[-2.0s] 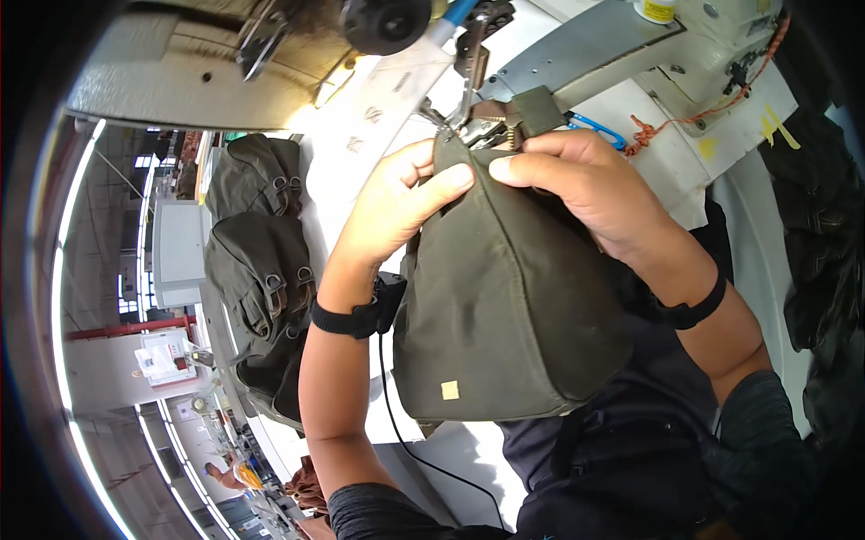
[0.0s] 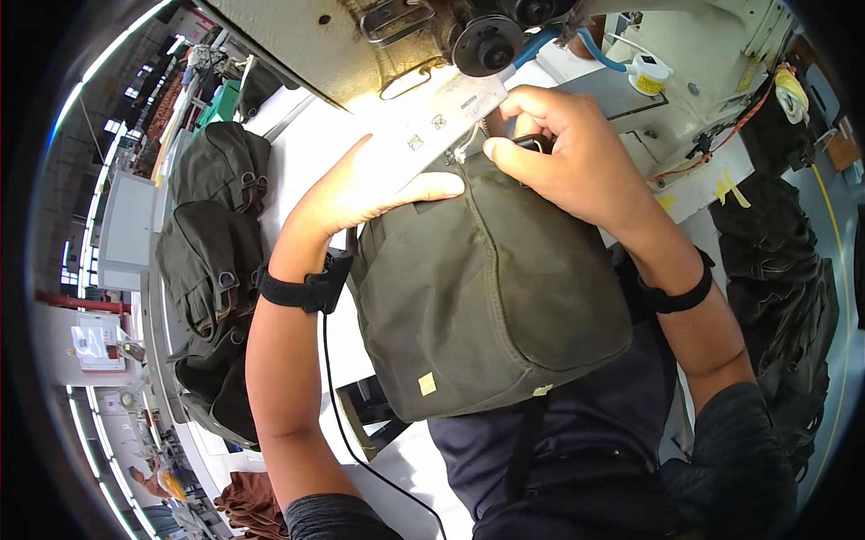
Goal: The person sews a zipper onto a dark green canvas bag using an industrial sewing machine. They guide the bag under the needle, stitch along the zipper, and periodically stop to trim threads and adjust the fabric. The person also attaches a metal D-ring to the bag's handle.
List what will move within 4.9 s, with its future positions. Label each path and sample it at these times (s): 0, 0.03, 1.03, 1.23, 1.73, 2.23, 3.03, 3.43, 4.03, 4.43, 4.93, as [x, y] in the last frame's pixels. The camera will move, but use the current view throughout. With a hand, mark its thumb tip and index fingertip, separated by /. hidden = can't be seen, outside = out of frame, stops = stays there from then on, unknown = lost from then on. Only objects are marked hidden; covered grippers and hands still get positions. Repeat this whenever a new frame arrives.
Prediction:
dark green canvas bag: [487, 286] [487, 286] [485, 283] [485, 281] [483, 283] [483, 283] [436, 225] [386, 229] [378, 224] [374, 220] [382, 222]
left hand: [457, 189]/[447, 151] [458, 189]/[448, 147] [458, 183]/[444, 148] [461, 182]/[439, 183] [459, 186]/[451, 160] [454, 178]/[446, 154] [419, 264]/[427, 172] [420, 262]/[434, 178] [420, 252]/[443, 179] [420, 246]/[441, 178] [425, 259]/[438, 173]
right hand: [500, 146]/[506, 139] [500, 146]/[506, 138] [495, 148]/[502, 137] [489, 147]/[494, 135] [494, 150]/[495, 140] [493, 144]/[496, 137] [468, 206]/[463, 214] [463, 196]/[453, 214] [476, 132]/[490, 127] [477, 135]/[493, 122] [485, 231]/[460, 208]

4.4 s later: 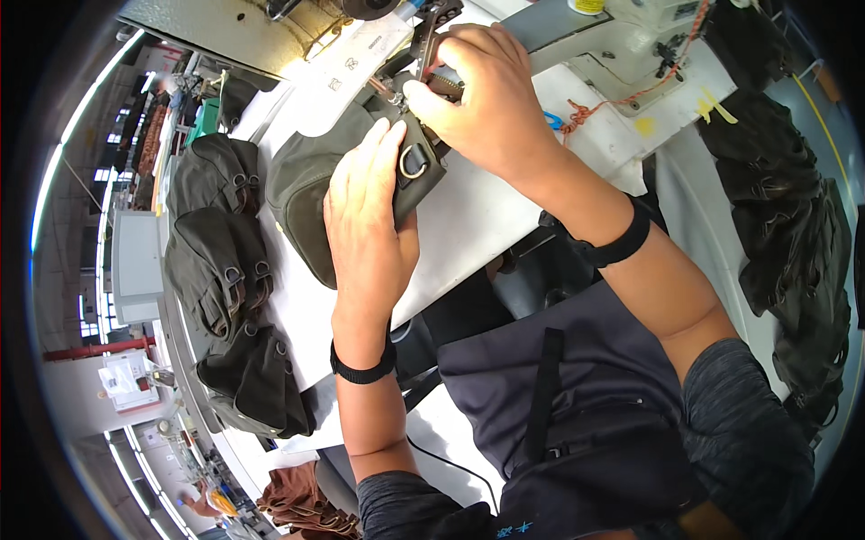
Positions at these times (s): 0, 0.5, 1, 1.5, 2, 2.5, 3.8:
dark green canvas bag: [345, 182] [354, 184] [361, 186] [362, 195] [358, 185] [354, 177] [360, 170]
left hand: [397, 202]/[400, 132] [404, 214]/[396, 128] [431, 204]/[402, 131] [439, 218]/[404, 139] [437, 214]/[396, 131] [442, 197]/[389, 123] [423, 149]/[369, 131]
right hand: [424, 86]/[438, 71] [455, 176]/[428, 159] [438, 181]/[423, 169] [447, 182]/[428, 174] [450, 177]/[427, 167] [442, 151]/[421, 153] [495, 150]/[480, 122]

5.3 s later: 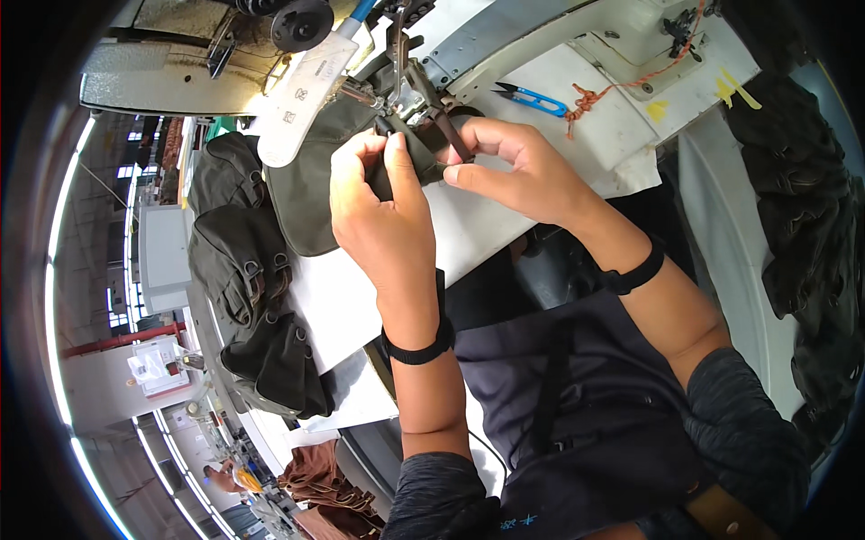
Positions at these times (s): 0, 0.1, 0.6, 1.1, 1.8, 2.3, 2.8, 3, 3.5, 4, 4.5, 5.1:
dark green canvas bag: [349, 169] [347, 170] [356, 161] [354, 151] [354, 158] [358, 153] [358, 163] [359, 164] [358, 159] [351, 145] stops
left hand: [394, 142]/[379, 142] [395, 142]/[382, 141] [394, 140]/[388, 139] [381, 122]/[381, 121] [427, 187]/[384, 145] [417, 192]/[391, 136] [413, 188]/[404, 142] [420, 190]/[412, 140] [416, 196]/[404, 133] [411, 190]/[399, 125] [402, 187]/[400, 127] [402, 188]/[401, 131]
right hand: [448, 173]/[443, 160] [439, 169]/[433, 164] [434, 148]/[427, 151] [421, 129]/[419, 139] [413, 155]/[401, 145] [432, 163]/[422, 162] [424, 147]/[421, 158] [433, 144]/[437, 162] [429, 126]/[450, 155] [443, 85]/[462, 93] [411, 49]/[394, 76] [427, 103]/[424, 100]

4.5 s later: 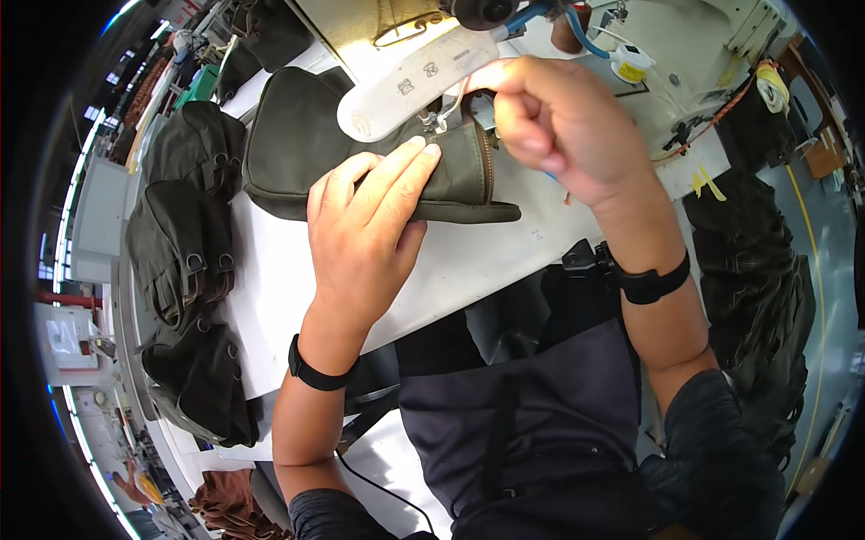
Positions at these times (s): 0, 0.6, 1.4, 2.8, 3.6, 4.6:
dark green canvas bag: [365, 148] [366, 151] [371, 160] [361, 151] [367, 156] [348, 157]
right hand: [494, 81]/[462, 100] [463, 137]/[457, 133] [468, 126]/[457, 132] [476, 155]/[463, 132] [474, 158]/[460, 135] unknown

